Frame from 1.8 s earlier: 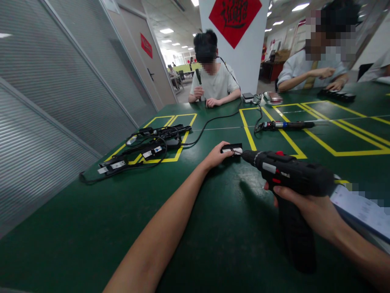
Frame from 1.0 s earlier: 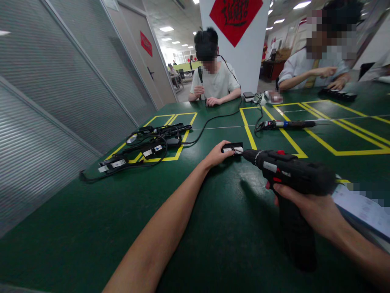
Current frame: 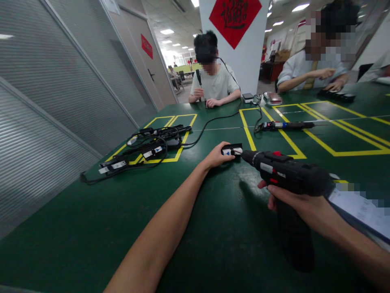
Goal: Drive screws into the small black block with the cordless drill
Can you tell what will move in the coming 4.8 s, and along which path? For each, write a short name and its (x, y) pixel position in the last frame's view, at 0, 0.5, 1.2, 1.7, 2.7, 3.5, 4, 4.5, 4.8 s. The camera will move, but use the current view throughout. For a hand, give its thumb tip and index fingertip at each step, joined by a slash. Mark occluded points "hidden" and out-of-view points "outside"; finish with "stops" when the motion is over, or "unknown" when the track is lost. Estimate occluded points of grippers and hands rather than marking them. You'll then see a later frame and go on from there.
right hand: (270, 186)/(263, 186) (271, 185)/(266, 192) (271, 184)/(267, 178) (272, 186)/(266, 180) (271, 186)/(267, 188) (271, 185)/(266, 184) (271, 186)/(268, 186) (271, 184)/(266, 178) (271, 185)/(266, 173)

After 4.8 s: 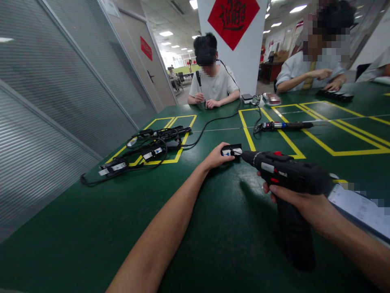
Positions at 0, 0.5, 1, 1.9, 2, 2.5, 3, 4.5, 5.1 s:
right hand: (270, 185)/(266, 174) (273, 185)/(271, 188) (272, 183)/(270, 181) (273, 183)/(270, 182) (273, 184)/(270, 188) (272, 184)/(270, 188) (273, 185)/(271, 190) (272, 184)/(268, 175) (271, 184)/(267, 177)

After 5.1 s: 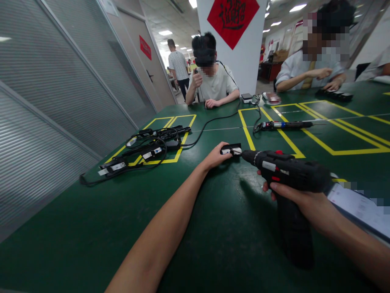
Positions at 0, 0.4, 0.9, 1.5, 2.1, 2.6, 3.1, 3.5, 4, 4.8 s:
right hand: (270, 183)/(267, 176) (272, 182)/(267, 175) (272, 183)/(269, 180) (272, 183)/(269, 179) (272, 184)/(270, 184) (271, 183)/(267, 173) (271, 182)/(265, 174) (271, 183)/(266, 174) (271, 183)/(269, 184) (271, 183)/(266, 172)

